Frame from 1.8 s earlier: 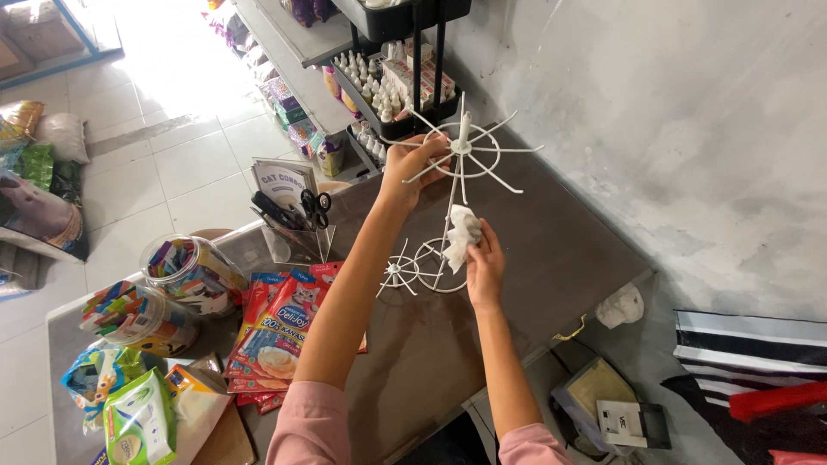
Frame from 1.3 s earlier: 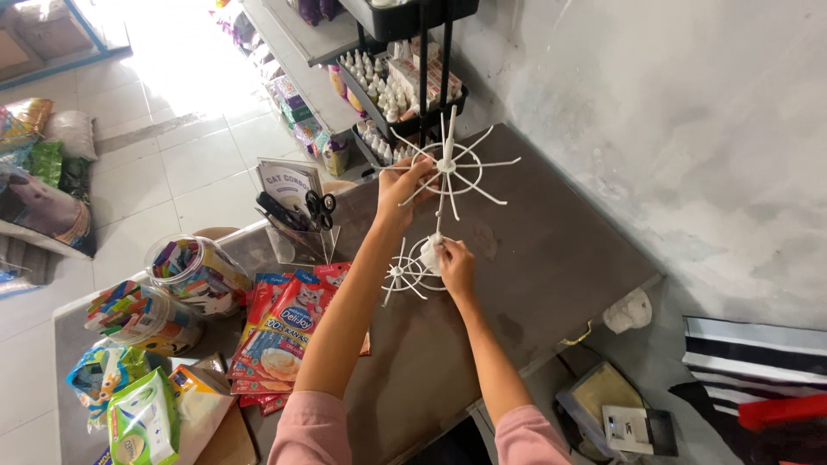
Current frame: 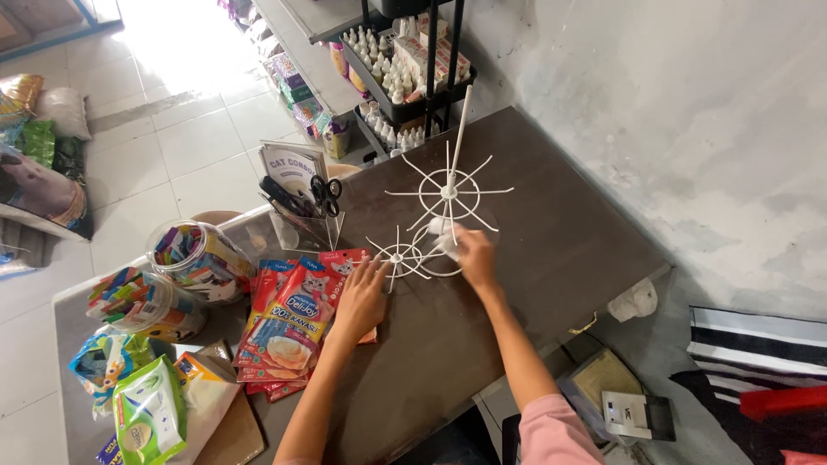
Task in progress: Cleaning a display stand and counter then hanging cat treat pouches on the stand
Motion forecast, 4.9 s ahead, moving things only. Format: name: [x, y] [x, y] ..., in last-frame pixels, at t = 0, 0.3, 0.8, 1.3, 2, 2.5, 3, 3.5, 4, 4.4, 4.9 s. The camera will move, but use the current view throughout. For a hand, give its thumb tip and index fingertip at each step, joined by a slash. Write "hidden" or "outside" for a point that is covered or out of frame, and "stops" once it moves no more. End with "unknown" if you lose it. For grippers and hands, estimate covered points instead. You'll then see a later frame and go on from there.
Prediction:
white wire display stand: [448, 196] [448, 196] [448, 196] [455, 196] [471, 210] stops
white spoked hook wheel: [395, 258] [392, 255] [383, 258] [392, 254] [392, 254] [392, 254] [392, 254] [392, 254] [376, 221] [511, 71] [534, 75]
white wet wipe: [443, 236] [462, 249] [430, 217] [445, 212] [458, 286] [478, 289] [501, 292] [488, 297] stops
left hand: [378, 296]/[390, 264] [384, 273]/[394, 256] [375, 279]/[385, 260] [450, 237]/[447, 207] [453, 243]/[458, 230] [458, 236]/[459, 226] [361, 268]/[380, 240] [423, 285]/[392, 247] [368, 253]/[366, 212] [448, 103]/[485, 59] [484, 85]/[513, 50]
right hand: [452, 243]/[448, 231] [478, 261]/[464, 253] [447, 227]/[438, 224] [457, 228]/[443, 227] [464, 310]/[458, 296] [442, 274]/[436, 266] [523, 306]/[513, 288] [508, 310]/[502, 293] stops

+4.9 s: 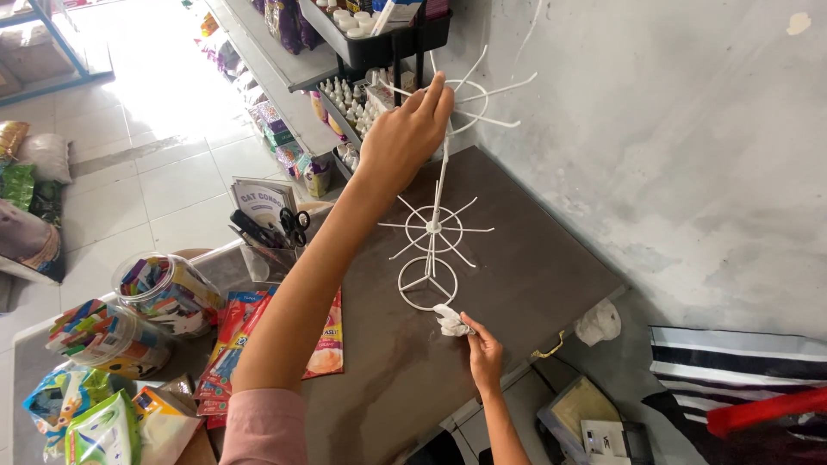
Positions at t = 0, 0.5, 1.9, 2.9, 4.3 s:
white wire display stand: [433, 230] [433, 230] [353, 230] [355, 231] [368, 227]
white spoked hook wheel: [447, 106] [447, 142] [337, 133] [334, 137] [351, 132]
white wet wipe: [451, 322] [471, 311] [483, 330] [495, 319] [517, 310]
left hand: [423, 118]/[442, 89] [437, 158]/[464, 125] [356, 206]/[347, 193] [351, 210]/[347, 196] [356, 192]/[358, 183]
right hand: [470, 333]/[462, 315] [488, 322]/[490, 302] [502, 310]/[506, 288] [518, 280]/[512, 284] [486, 309]/[511, 292]

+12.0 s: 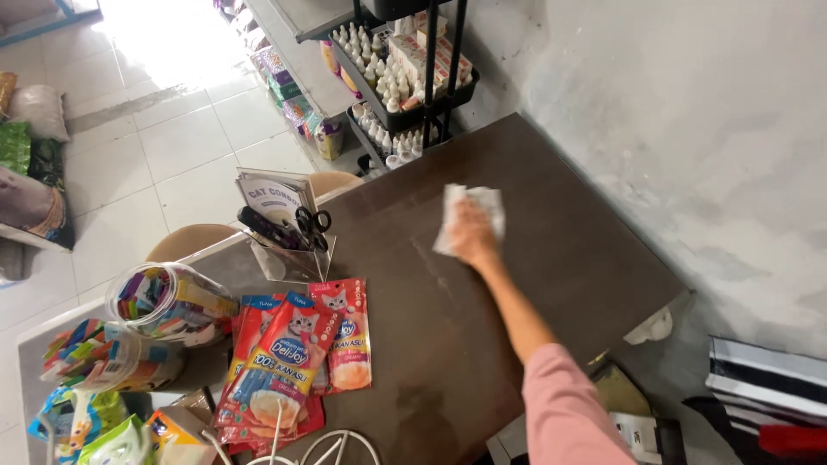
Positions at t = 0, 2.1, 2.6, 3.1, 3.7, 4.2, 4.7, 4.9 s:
white wire display stand: hidden hidden hidden [429, 429] [602, 295] [445, 306] [397, 370] [397, 370]
white spoked hook wheel: hidden hidden hidden [287, 402] [431, 129] [453, 106] stops
white wet wipe: [470, 220] [573, 342] [645, 260] [636, 255] [649, 305] [528, 307] [534, 355] [534, 355]
red tuna treat pouch with blue corner: [282, 368] [282, 368] [282, 368] [282, 368] [282, 368] [282, 368] [282, 368] [260, 361]
right hand: [451, 222]/[453, 199] [527, 348]/[536, 315] [595, 252]/[619, 235] [586, 241]/[609, 222] [601, 287]/[628, 271] [498, 296]/[518, 265] [472, 295]/[488, 267] [452, 285]/[477, 256]

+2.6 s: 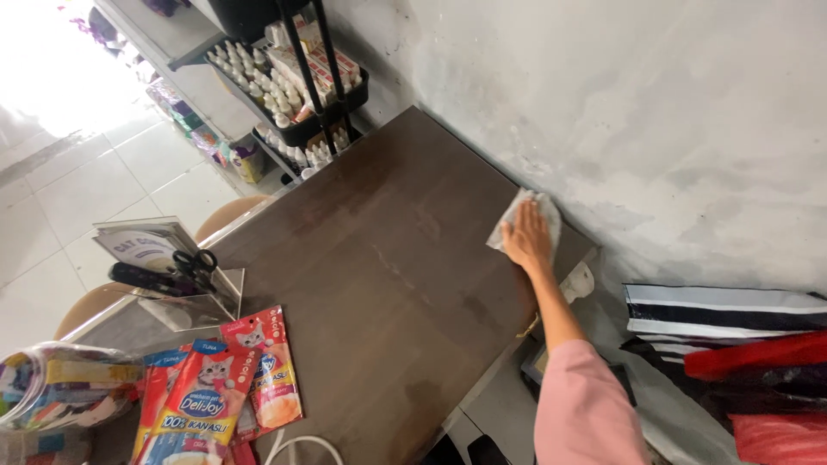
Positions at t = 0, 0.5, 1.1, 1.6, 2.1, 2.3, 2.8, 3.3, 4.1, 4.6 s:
white wire display stand: hidden [280, 447] [302, 254] [275, 250] [235, 277] stops
white spoked hook wheel: hidden outside [256, 144] [275, 117] stops
white wet wipe: [527, 225] [517, 222] [537, 266] [423, 293] [405, 342] stops
red tuna treat pouch with blue corner: [200, 411] [200, 411] [200, 411] [200, 411] [200, 411] [172, 415] [237, 393] [309, 292] [287, 257] [273, 270]
red tuna treat pouch with blue corner: hidden hidden hidden hidden hidden hidden [125, 464] [125, 464] [125, 464] [184, 407]
right hand: [501, 223]/[521, 202] [491, 215]/[509, 192] [512, 256]/[533, 234] [417, 286]/[430, 252] [381, 294]/[389, 263] [352, 290]/[369, 256] [354, 315]/[364, 274] [353, 267]/[356, 245] [331, 232]/[336, 223] [358, 274]/[400, 235]

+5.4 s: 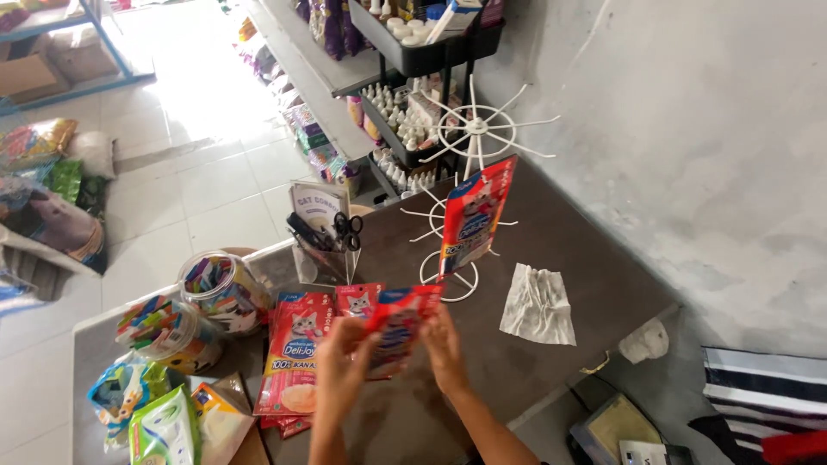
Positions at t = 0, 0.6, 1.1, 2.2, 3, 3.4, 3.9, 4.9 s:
red tuna treat pouch with blue corner: [394, 332] [550, 219] [527, 209] [536, 135] stops
red tuna and salmon treat pouch: [296, 353] [296, 353] [296, 353] [299, 352] [482, 244] [483, 242] [500, 245] [492, 223]
left hand: [378, 338]/[369, 330] [352, 318]/[345, 298] [319, 342]/[289, 329] [289, 323]/[278, 323] [455, 215]/[447, 208] [461, 209]/[453, 205] [484, 219]/[472, 211] [310, 336]/[271, 331]
right hand: [424, 325]/[423, 300] [570, 193]/[565, 191] [549, 186]/[548, 178] [393, 271]/[424, 221] [520, 226]/[547, 188] [514, 215]/[533, 187] [534, 209]/[543, 184] [446, 325]/[472, 306]

